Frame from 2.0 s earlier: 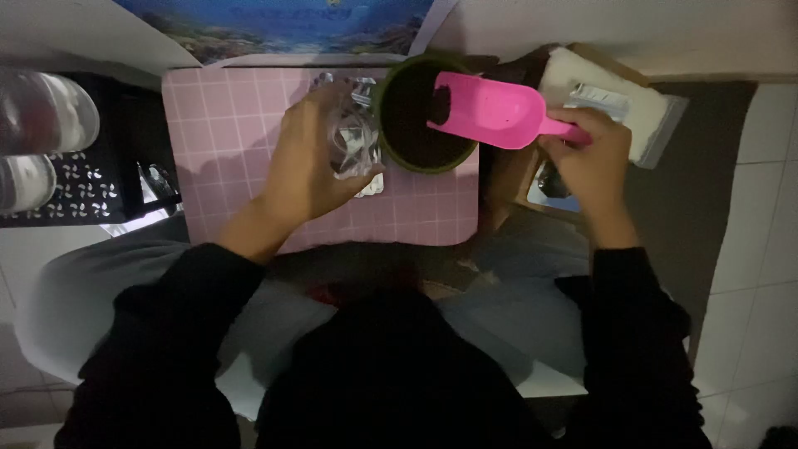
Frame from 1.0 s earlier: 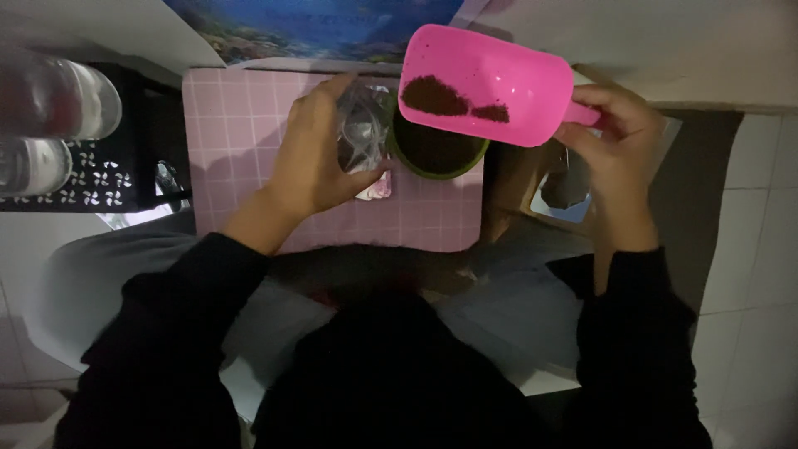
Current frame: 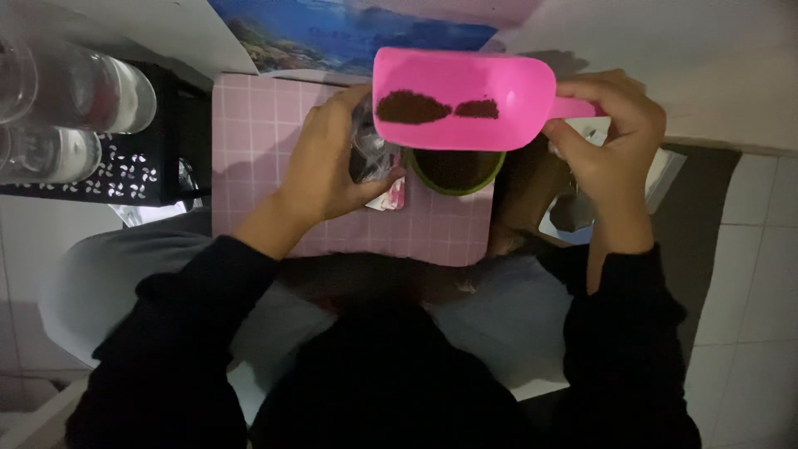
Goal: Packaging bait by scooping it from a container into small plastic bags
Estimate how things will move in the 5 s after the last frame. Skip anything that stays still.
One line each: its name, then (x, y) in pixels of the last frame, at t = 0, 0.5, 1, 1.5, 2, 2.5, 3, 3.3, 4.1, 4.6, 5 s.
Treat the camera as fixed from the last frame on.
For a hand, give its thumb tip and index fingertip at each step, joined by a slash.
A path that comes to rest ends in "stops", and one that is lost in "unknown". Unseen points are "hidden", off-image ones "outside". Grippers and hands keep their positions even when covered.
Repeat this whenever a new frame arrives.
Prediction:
pink plastic scoop: (471, 101) (468, 116) (472, 110) (475, 112) (473, 115) (467, 120) (465, 125) (462, 124) (463, 125) (505, 102) (532, 118)
small clear and silver plastic bag: (370, 151) (369, 148) (369, 145) (370, 145) (371, 144) (370, 143) (368, 143) (368, 143) (370, 143) (377, 132) (383, 139)
left hand: (404, 169)/(375, 90) (404, 170)/(381, 84) (406, 163)/(384, 85) (402, 171)/(390, 87) (401, 172)/(377, 80) (399, 173)/(375, 82) (400, 169)/(365, 82) (399, 166)/(362, 81) (400, 165)/(363, 82) (404, 162)/(360, 76) (413, 173)/(380, 95)
right hand: (547, 120)/(549, 95) (535, 119)/(548, 102) (554, 129)/(555, 104) (566, 123)/(566, 110) (562, 127)/(556, 116) (565, 128)/(548, 122) (566, 132)/(546, 127) (566, 129)/(542, 132) (560, 131)/(538, 134) (586, 119)/(589, 111) (588, 145)/(589, 120)

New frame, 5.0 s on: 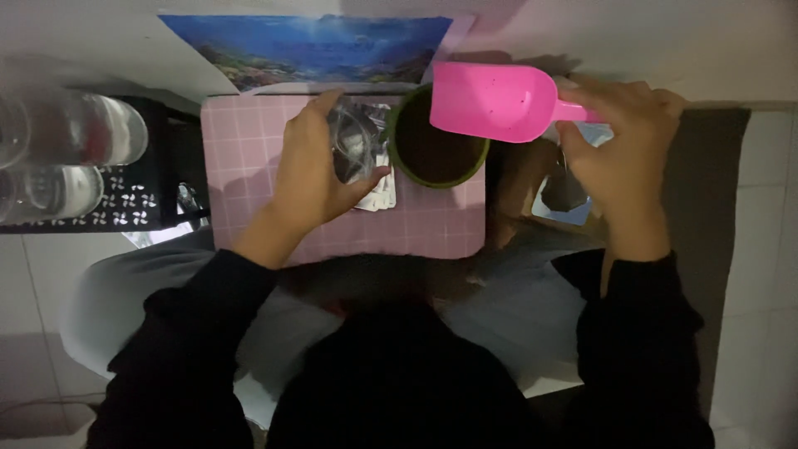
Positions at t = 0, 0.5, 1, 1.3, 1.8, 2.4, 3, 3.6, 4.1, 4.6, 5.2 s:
pink plastic scoop: (501, 102) (501, 126) (479, 126) (492, 129) (509, 125) (509, 103) (482, 106) (426, 95) (418, 92) stops
small clear and silver plastic bag: (355, 141) (372, 143) (370, 142) (369, 142) (369, 142) (366, 144) (363, 138) (341, 135) stops
left hand: (390, 171)/(347, 99) (402, 170)/(361, 92) (396, 175)/(360, 98) (399, 173)/(361, 95) (396, 172)/(361, 97) (394, 177)/(354, 99) (390, 169)/(355, 93) (380, 153)/(330, 74) stops
right hand: (561, 122)/(557, 97) (549, 138)/(543, 124) (519, 136)/(512, 120) (532, 140)/(531, 125) (548, 157)/(564, 132) (553, 140)/(574, 117) (554, 120)/(562, 106) (512, 96)/(507, 86) (515, 89)/(498, 81) (517, 90)/(495, 86) (515, 91)/(495, 87)

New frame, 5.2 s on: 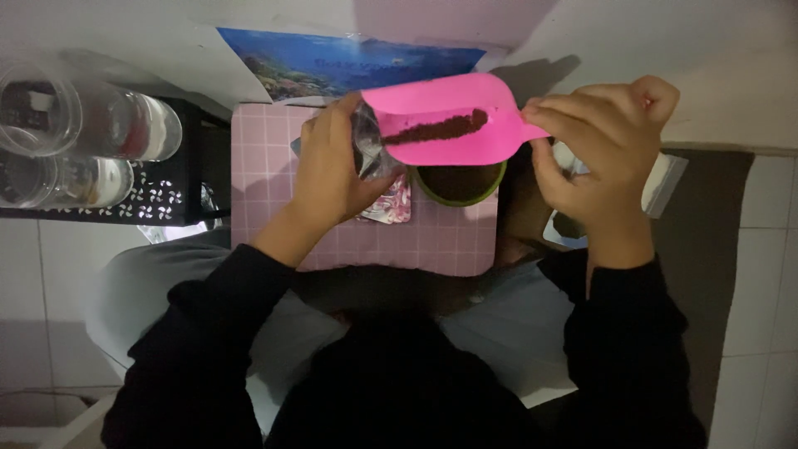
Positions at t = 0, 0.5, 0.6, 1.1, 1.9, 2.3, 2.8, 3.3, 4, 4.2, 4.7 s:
pink plastic scoop: (449, 120) (449, 120) (448, 122) (445, 128) (446, 123) (446, 126) (480, 114) (520, 128) (514, 155) (503, 154) (499, 155)
small clear and silver plastic bag: (369, 146) (369, 146) (368, 148) (370, 152) (370, 149) (369, 152) (377, 142) (381, 147) (397, 152) stops
left hand: (402, 167)/(362, 95) (403, 167)/(362, 99) (400, 167)/(365, 100) (398, 169)/(364, 98) (402, 167)/(363, 102) (396, 164)/(366, 103) (406, 169)/(359, 95) (412, 175)/(373, 103) (418, 183)/(391, 113) stops
right hand: (543, 120)/(525, 115) (541, 123)/(523, 121) (540, 122)/(521, 122) (539, 126)/(516, 133) (539, 123)/(515, 135) (538, 129)/(517, 134) (556, 130)/(559, 114) (580, 153)/(579, 128) (555, 169)/(552, 156) (545, 168)/(540, 154) (534, 171)/(531, 152)

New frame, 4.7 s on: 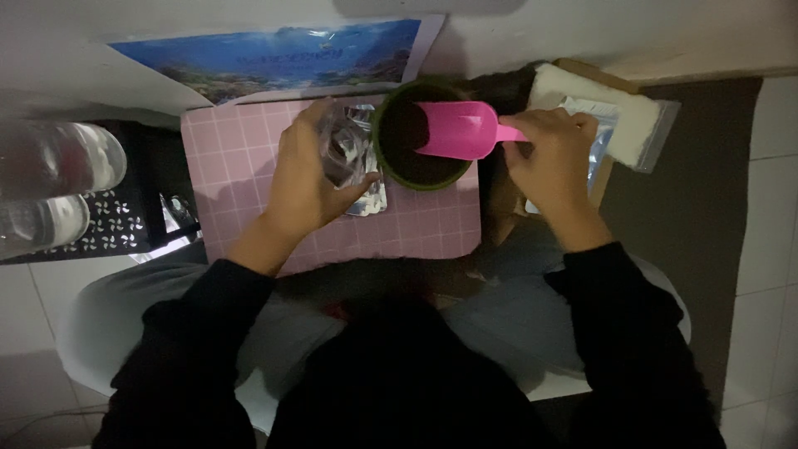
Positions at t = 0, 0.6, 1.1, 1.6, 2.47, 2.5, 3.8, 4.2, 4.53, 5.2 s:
pink plastic scoop: (464, 130) (477, 132) (487, 116) (490, 97) (431, 90) (428, 91) (388, 103) (381, 101) (384, 107) (380, 112)
small clear and silver plastic bag: (342, 147) (344, 147) (343, 149) (344, 148) (326, 139) (325, 141) (309, 142) (310, 138) (313, 136) (317, 141)
left hand: (371, 176)/(327, 105) (376, 179)/(334, 108) (369, 177)/(329, 110) (380, 173)/(329, 101) (360, 165)/(305, 90) (360, 164)/(303, 89) (352, 152)/(319, 88) (353, 149)/(310, 81) (356, 148)/(312, 82) (356, 158)/(297, 83)
right hand: (504, 142)/(498, 122) (515, 158)/(521, 135) (527, 150)/(542, 124) (536, 136)/(556, 111) (521, 100)/(517, 88) (522, 100)/(514, 89) (488, 94)/(472, 90) (490, 91)/(465, 89) (489, 96)/(465, 93) (478, 108)/(459, 107)

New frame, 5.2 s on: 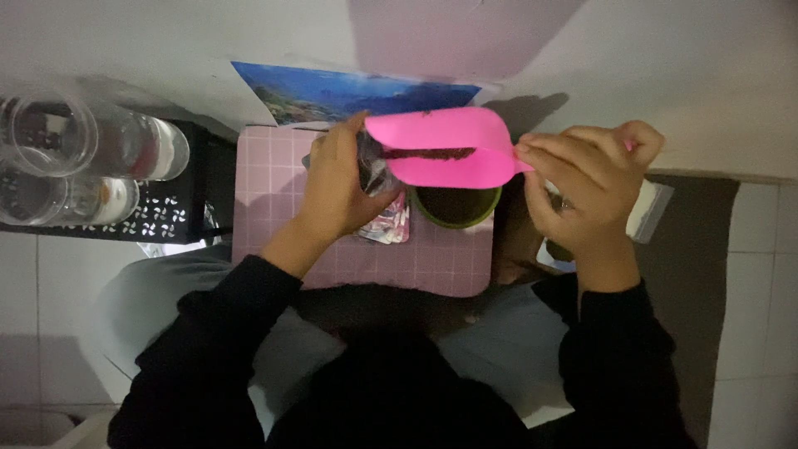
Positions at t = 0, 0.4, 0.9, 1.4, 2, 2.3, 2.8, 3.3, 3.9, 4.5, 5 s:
pink plastic scoop: (448, 147) (447, 145) (449, 144) (456, 151) (518, 161) (515, 178) (496, 174) (505, 181) (520, 175) (523, 164) (527, 166)
small clear and silver plastic bag: (373, 165) (374, 166) (376, 164) (378, 167) (389, 168) (399, 178) stops
left hand: (401, 186)/(369, 115) (401, 179)/(374, 118) (406, 180)/(371, 115) (401, 187)/(373, 119) (410, 199)/(384, 127) (421, 204)/(404, 138) (421, 202)/(402, 138) (424, 202)/(401, 138) (417, 204)/(401, 136) stops
right hand: (530, 157)/(515, 153) (534, 152)/(516, 154) (537, 146)/(518, 157) (547, 156)/(525, 169) (572, 185)/(575, 160) (564, 193)/(550, 174) (530, 191)/(524, 170) (542, 199)/(543, 184) (554, 208)/(566, 194) (562, 201)/(576, 187) (570, 198)/(588, 187)

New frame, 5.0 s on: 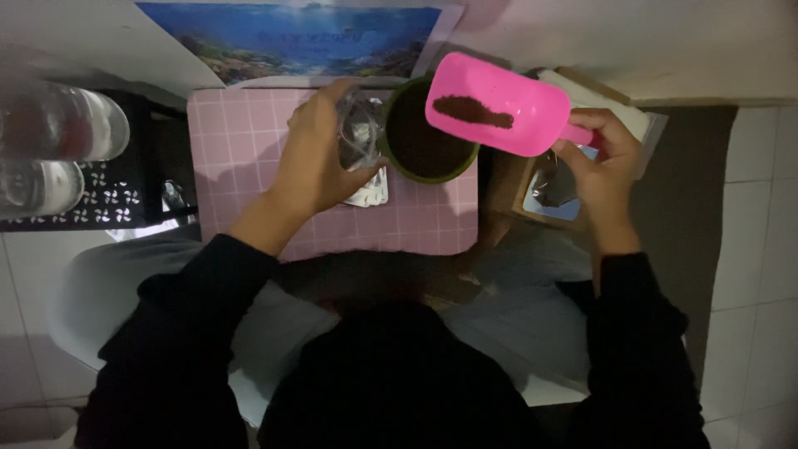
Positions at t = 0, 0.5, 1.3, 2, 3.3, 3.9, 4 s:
pink plastic scoop: (503, 106) (481, 100) (416, 80) (405, 77) (405, 87) stops
small clear and silver plastic bag: (359, 131) (357, 127) (329, 113) (324, 114) (328, 117) stops
left hand: (382, 159)/(354, 82) (375, 156)/(355, 84) (364, 129)/(318, 58) (359, 133)/(307, 59) (362, 135)/(314, 61) (365, 131)/(319, 63) (364, 135)/(318, 67)
right hand: (551, 137)/(569, 122) (541, 122)/(555, 105) (487, 78)/(495, 68) (483, 72)/(486, 72) (504, 83)/(484, 79) stops

